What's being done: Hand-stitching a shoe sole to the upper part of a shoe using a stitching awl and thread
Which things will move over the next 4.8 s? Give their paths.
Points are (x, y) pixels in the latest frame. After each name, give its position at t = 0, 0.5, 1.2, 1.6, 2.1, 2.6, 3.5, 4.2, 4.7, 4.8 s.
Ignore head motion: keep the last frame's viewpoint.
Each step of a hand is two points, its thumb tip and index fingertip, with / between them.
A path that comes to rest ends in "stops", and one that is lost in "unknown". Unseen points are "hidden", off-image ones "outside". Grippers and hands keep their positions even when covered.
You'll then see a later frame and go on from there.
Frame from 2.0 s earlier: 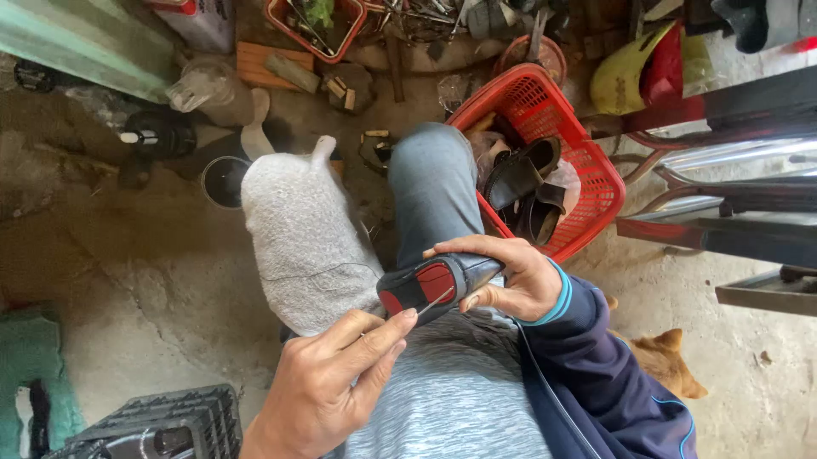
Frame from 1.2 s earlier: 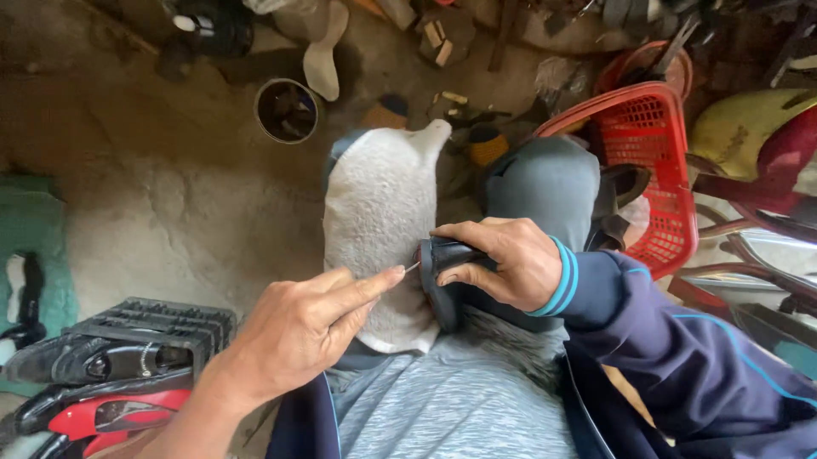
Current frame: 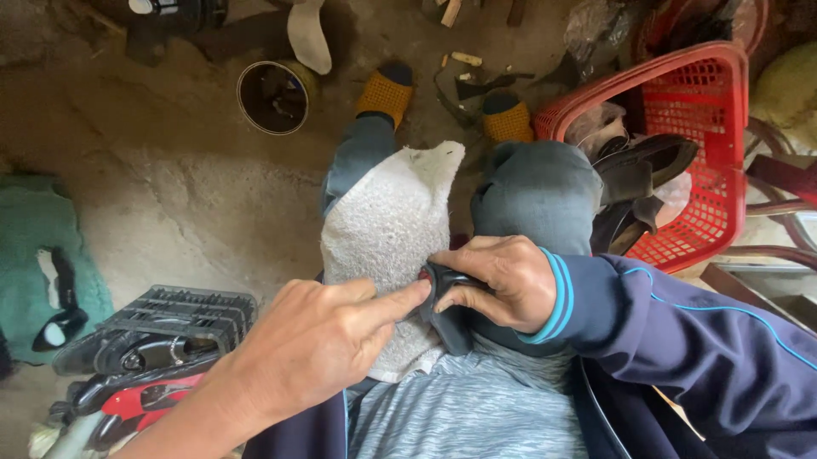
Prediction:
black shoe with red sole patches: (449, 300) (454, 320) (421, 382) (402, 386) (403, 407) (419, 396) (452, 356) (448, 306) (460, 292) (459, 292)
stitching awl: hidden hidden (355, 376) (356, 389) (358, 404) (377, 392) (413, 367) (407, 281) hidden hidden
left hand: (385, 324)/(424, 286) (388, 333)/(414, 306) (342, 409)/(352, 376) (331, 434)/(348, 394) (337, 433)/(357, 402) (352, 424)/(374, 398) (385, 389)/(409, 371) (413, 303)/(395, 286) (433, 295)/(381, 295) (433, 295)/(381, 295)
right hand: (442, 307)/(432, 258) (441, 340)/(435, 276) outside (420, 379)/(403, 370) (403, 398)/(379, 370) (415, 393)/(393, 361) (480, 331)/(472, 328) (473, 271)/(461, 266) stops

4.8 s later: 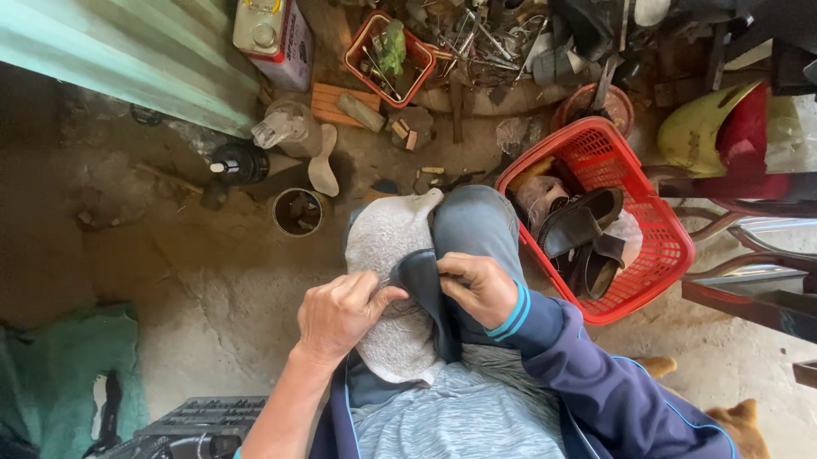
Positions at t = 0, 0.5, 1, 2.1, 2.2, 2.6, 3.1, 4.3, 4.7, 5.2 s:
black shoe with red sole patches: (426, 296) (429, 308) (442, 303) (466, 283) (466, 283) (466, 283) (466, 283) (486, 289) (478, 294) (477, 291)
stitching awl: hidden hidden hidden (424, 275) (430, 278) (408, 290) (425, 233) hidden (457, 282) (426, 290)
thin dark thread: (398, 314) (380, 311) (363, 308) (505, 267) (516, 264) (544, 271) hidden hidden hidden hidden
left hand: (403, 295)/(366, 303) (396, 301)/(344, 308) (305, 345)/(276, 359) (463, 290)/(416, 260) (470, 290)/(424, 262) (446, 300)/(418, 277) (435, 233)/(444, 216) (465, 316)/(466, 309) (459, 268)/(455, 243) (452, 289)/(466, 253)
right hand: (438, 279)/(428, 279) (462, 261)/(464, 244) (419, 288)/(423, 259) (538, 220)/(532, 242) (567, 215)/(566, 233) (603, 230)/(596, 240) (548, 252)/(569, 215) (469, 292)/(474, 257) (483, 293)/(505, 240) (482, 294)/(502, 245)

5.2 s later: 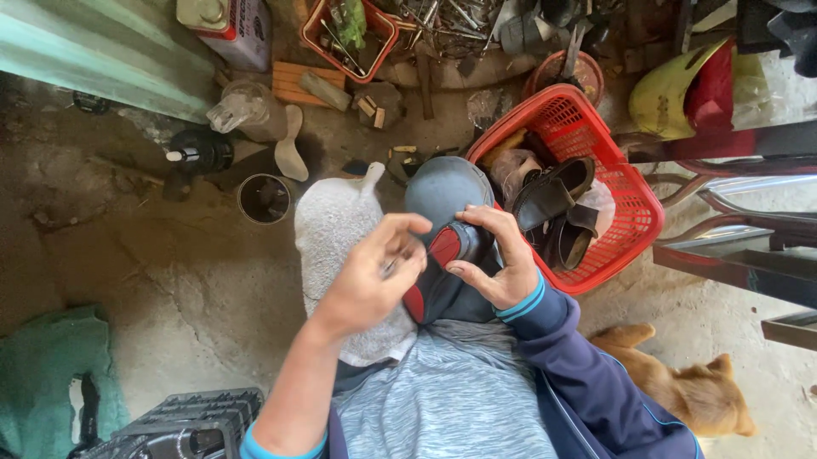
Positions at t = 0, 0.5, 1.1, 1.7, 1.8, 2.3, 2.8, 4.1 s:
black shoe with red sole patches: (443, 265) (441, 269) (453, 247) (461, 247) (460, 248) (458, 247) (411, 262) (450, 233)
stitching awl: (389, 266) (409, 265) (432, 264) (457, 280) (457, 279) (450, 277) hidden (449, 264)
thin dark thread: hidden (366, 270) (357, 281) (347, 291) (346, 293) (358, 261) hidden (349, 265)
left hand: (417, 264)/(429, 226) (150, 351)/(142, 336) (465, 267)/(418, 270) (476, 258)/(442, 280) (476, 260)/(442, 279) (470, 267)/(432, 287) (333, 284)/(345, 313) (457, 242)/(443, 262)
right hand: (448, 267)/(467, 216) (460, 277)/(476, 214) (549, 191)/(540, 204) (554, 197)/(551, 210) (567, 208)/(561, 218) (490, 259)/(489, 205) (450, 239)/(448, 249) (503, 171)/(503, 195)

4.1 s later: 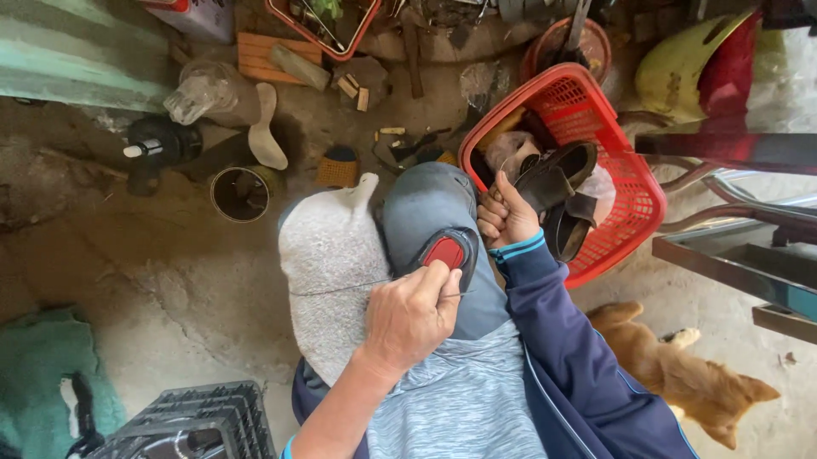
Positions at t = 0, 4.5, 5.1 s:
black shoe with red sole patches: (447, 259) hidden (433, 301)
stitching awl: (447, 297) hidden (336, 310)
thin dark thread: (338, 289) hidden (343, 315)
white wax stick: hidden (435, 300) (542, 193)
left hand: (456, 274)/(440, 295) (351, 242)/(359, 223) (334, 320)/(345, 295)
right hand: (502, 173)/(502, 199) (447, 317)/(441, 335) (588, 247)/(544, 218)

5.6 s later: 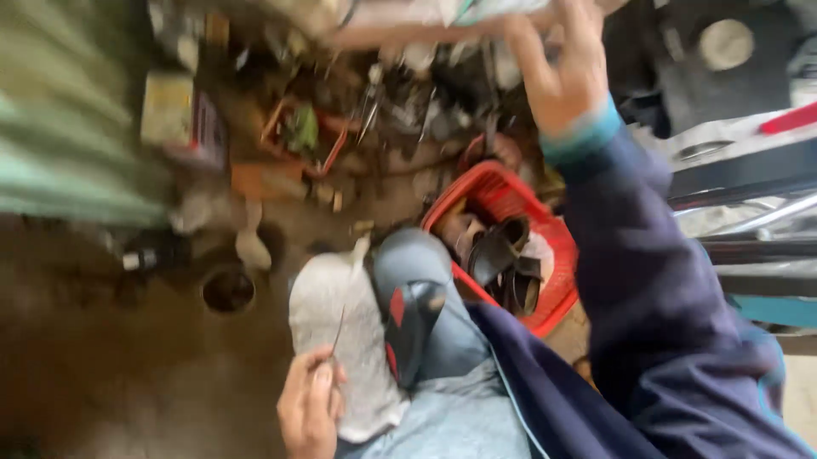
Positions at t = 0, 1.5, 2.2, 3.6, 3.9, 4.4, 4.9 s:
black shoe with red sole patches: (411, 329) (449, 340) (375, 416) (324, 345) (328, 347) (366, 357) (389, 353)
stitching awl: (334, 347) (451, 341) (334, 434) hidden hidden (328, 349) (353, 331)
thin dark thread: (339, 327) (339, 327) (339, 327) (339, 327) (339, 327) (384, 333) (309, 328)
left hand: (326, 371)/(334, 356) (429, 378)/(441, 347) outside/(322, 439) (293, 419)/(311, 363) (297, 386)/(308, 349) (317, 381)/(322, 346) (346, 350)/(355, 336)

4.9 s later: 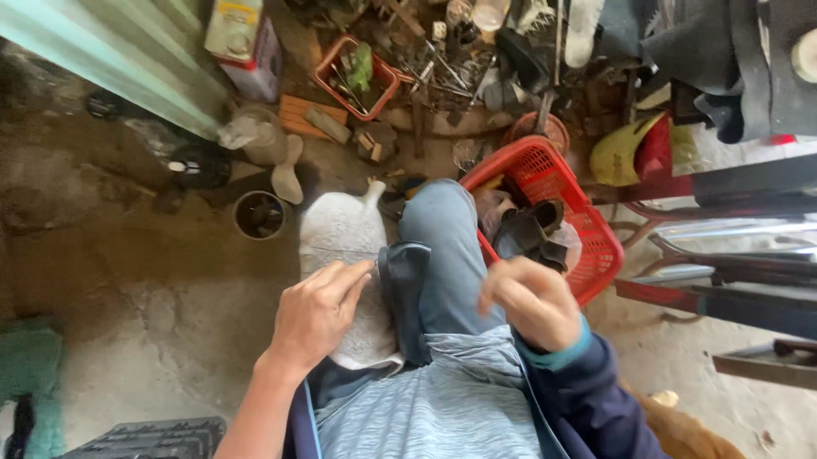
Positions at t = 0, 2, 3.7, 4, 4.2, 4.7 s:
black shoe with red sole patches: (405, 296) (398, 263) hidden hidden hidden (412, 281)
right hand: (494, 287)/(483, 294) (388, 266)/(376, 260) (412, 250)/(372, 241) (424, 251)/(375, 238) (426, 262)/(375, 240) (458, 270)/(437, 233)

